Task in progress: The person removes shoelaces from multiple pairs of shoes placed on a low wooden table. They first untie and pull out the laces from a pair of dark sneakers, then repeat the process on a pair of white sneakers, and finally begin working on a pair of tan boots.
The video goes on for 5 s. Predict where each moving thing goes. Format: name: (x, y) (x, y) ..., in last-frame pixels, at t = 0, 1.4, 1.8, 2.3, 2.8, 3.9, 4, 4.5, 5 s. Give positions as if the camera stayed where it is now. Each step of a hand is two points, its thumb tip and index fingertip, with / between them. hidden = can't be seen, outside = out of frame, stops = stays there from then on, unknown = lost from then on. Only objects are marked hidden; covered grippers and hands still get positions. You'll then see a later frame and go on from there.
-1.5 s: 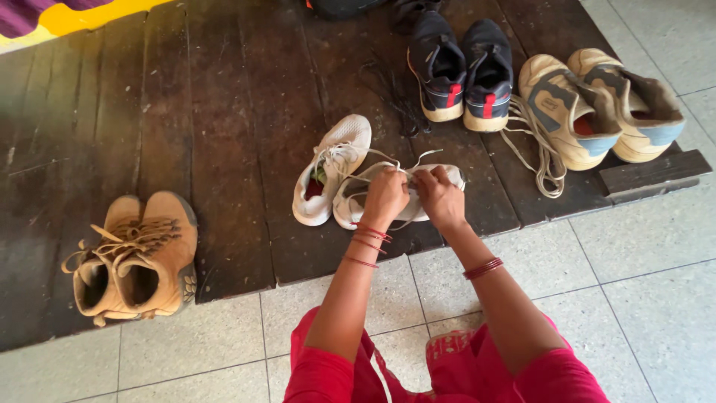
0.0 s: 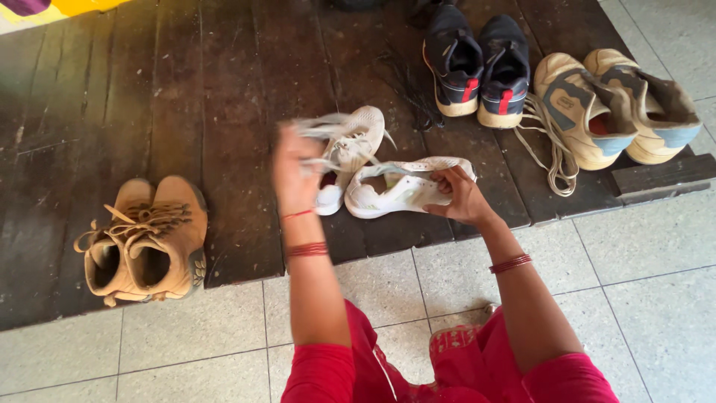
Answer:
white mesh sneaker: (408, 187) (406, 192) (406, 192) (406, 192) (408, 185) (459, 183) (472, 181) (478, 178) (478, 178)
white mesh sneaker: (350, 157) (350, 157) (350, 157) (350, 157) (350, 157) (342, 162) (347, 167) (379, 195) (383, 195)
white shoelace: (330, 140) (462, 153) (435, 171) (446, 192) (529, 178) (476, 154) (480, 152) (451, 159) (451, 159)
white shoelace: (354, 147) (354, 147) (354, 147) (354, 147) (354, 147) (339, 152) (344, 156) (375, 187) (384, 185)
left hand: (291, 140)/(303, 143) (365, 147)/(367, 131) (327, 132)/(321, 118) (394, 153)/(397, 138) (391, 204)/(382, 157) (327, 182)/(322, 165) (334, 187)/(331, 168) (381, 188)/(378, 182) (395, 189)/(390, 179)
right hand: (427, 206)/(435, 177) (550, 151)/(538, 149) (520, 185)/(523, 170) (458, 208)/(445, 184) (571, 140)/(569, 135) (442, 191)/(441, 175) (454, 184)/(448, 173) (396, 192)/(391, 168) (466, 135)/(454, 129)

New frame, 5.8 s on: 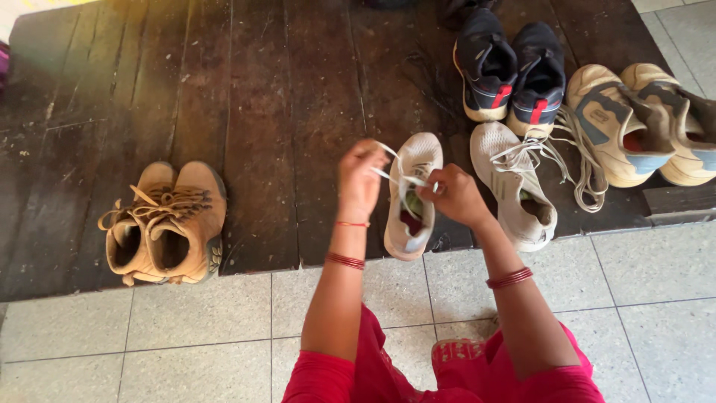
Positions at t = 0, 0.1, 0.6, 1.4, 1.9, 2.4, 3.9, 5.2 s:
white shoelace: (403, 175) (394, 170) (416, 179) (431, 181) (432, 187) (427, 179) (432, 173) (437, 183)
left hand: (376, 154)/(377, 151) (342, 148)/(339, 143) (370, 171)/(356, 164) (422, 188)/(421, 181) (406, 197)/(421, 185) (403, 185)/(411, 176) (404, 173)/(409, 164) (400, 176)/(402, 165)
right hand: (423, 187)/(429, 183) (449, 166)/(447, 170) (457, 170)/(472, 170) (447, 171)/(446, 180) (451, 184)/(438, 162) (437, 195)/(437, 182) (437, 196)/(437, 188) (534, 159)/(535, 156)

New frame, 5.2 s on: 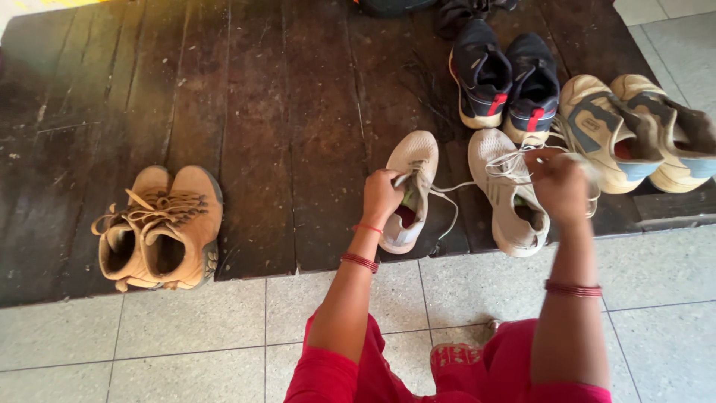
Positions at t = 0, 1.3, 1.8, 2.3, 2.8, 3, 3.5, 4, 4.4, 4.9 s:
white mesh sneaker: (408, 191) (432, 171) (421, 163) (429, 177) (428, 177) (440, 178) (436, 177) (382, 177) (420, 180) (431, 178)
white shoelace: (439, 187) (452, 178) (480, 155) (454, 179) (446, 181) (452, 171) (469, 169) (477, 162) (452, 189) (453, 184)
left hand: (401, 179)/(403, 169) (409, 175)/(424, 165) (395, 168)/(406, 158) (416, 180)/(429, 170) (415, 178)/(424, 169) (405, 168)/(410, 160) (403, 169)/(408, 164) (365, 166)/(369, 159) (413, 176)/(422, 167) (425, 181)/(431, 173)
right hand: (534, 164)/(535, 161) (499, 161)/(489, 166) (701, 156)/(681, 147) (472, 169)/(477, 166) (432, 188)/(436, 183) (445, 178)/(447, 176) (560, 154)/(531, 154) outside/(701, 191) (504, 162)/(513, 157) (454, 176)/(455, 180)

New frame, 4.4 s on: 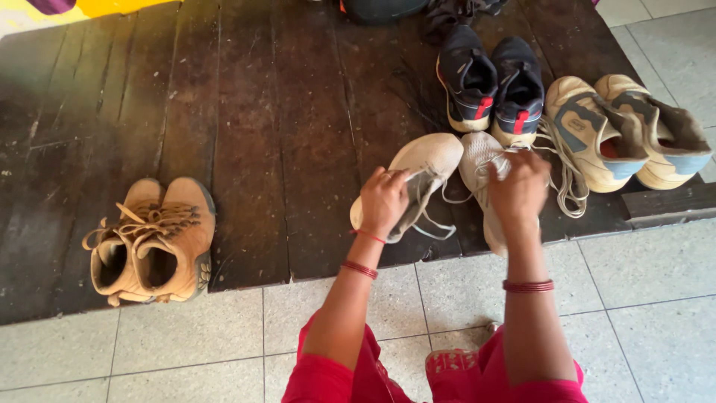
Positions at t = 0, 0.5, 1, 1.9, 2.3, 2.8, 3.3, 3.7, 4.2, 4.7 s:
white mesh sneaker: (409, 185) (420, 183) (409, 174) (396, 180) (399, 182) (394, 176) (385, 163) (356, 163) (401, 183) (401, 185)
white shoelace: (441, 193) (441, 188) (440, 173) (433, 191) (416, 188) (417, 178) (467, 161) (431, 193) (423, 187) (470, 179)
left hand: (402, 181)/(410, 172) (414, 185)/(420, 177) (390, 173)/(393, 172) (389, 181)/(396, 167) (399, 187)/(404, 171) (379, 175)/(385, 165) (358, 169)/(362, 158) (340, 169)/(342, 155) (400, 184)/(403, 170) (388, 181)/(394, 171)
right hand: (490, 166)/(499, 160) (442, 180)/(444, 184) (502, 165)/(500, 175) (485, 171)/(490, 163) (423, 185)/(425, 183) (444, 181)/(456, 183) (621, 153)/(630, 157) (629, 168)/(622, 174) (425, 186)/(435, 169) (580, 143)/(578, 160)

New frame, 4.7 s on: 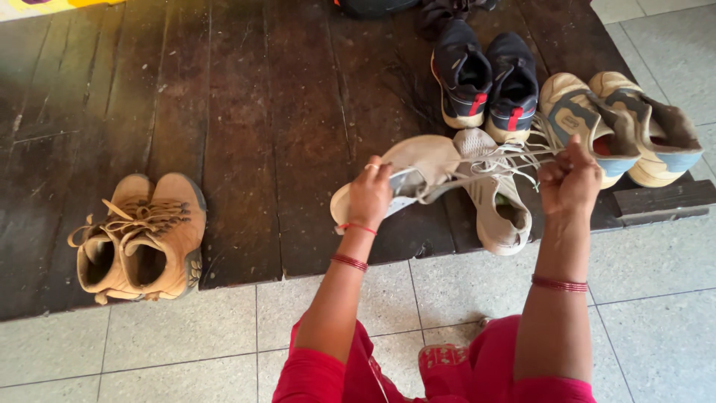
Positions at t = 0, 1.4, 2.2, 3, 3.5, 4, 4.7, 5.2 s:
white mesh sneaker: (397, 181) (416, 183) (411, 183) (414, 185) (366, 165) (380, 164) stops
white shoelace: (465, 175) (413, 184) (413, 178) (447, 186) (424, 164) (428, 158) (442, 155) (422, 204)
left hand: (384, 178)/(390, 167) (395, 181)/(397, 176) (408, 174)/(409, 174) (410, 176)/(410, 162) (392, 173)/(380, 157) (386, 172)/(385, 165) (402, 174)/(400, 145) (406, 168)/(407, 160)
right hand: (576, 138)/(573, 155) (404, 193)/(410, 180) (407, 190)/(416, 177) (481, 160)/(488, 152) (456, 165)/(460, 156) (424, 171)/(420, 170) (462, 171)/(454, 172) (450, 173)/(447, 152)

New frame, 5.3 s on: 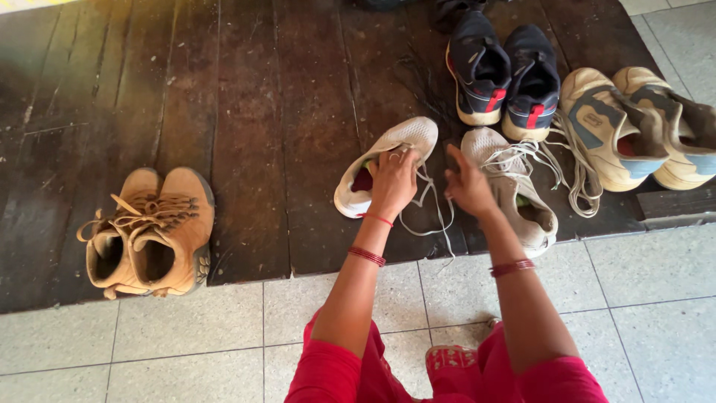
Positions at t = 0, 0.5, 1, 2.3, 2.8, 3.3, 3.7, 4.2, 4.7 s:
white mesh sneaker: (385, 167) (395, 169) (396, 167) (391, 172) (392, 173) (398, 173) (397, 180) stops
white shoelace: (430, 207) (445, 199) (409, 164) (447, 177) (467, 186) (424, 181) (442, 168) (393, 164) (484, 221)
left hand: (415, 169)/(419, 157) (409, 165)/(398, 172) (373, 139)/(365, 139) (415, 170)/(418, 159) (420, 163)/(425, 158) (399, 146)/(406, 151) (393, 128)/(409, 124) (234, 158)/(242, 150) (485, 207)/(489, 185)
right hand: (447, 176)/(450, 152) (460, 159)/(461, 154) (420, 181)/(431, 160) (473, 145)/(453, 152) (501, 153)/(479, 161) (427, 182)/(433, 165) (458, 159)/(473, 153) (563, 178)/(559, 161) (501, 199)/(491, 186)

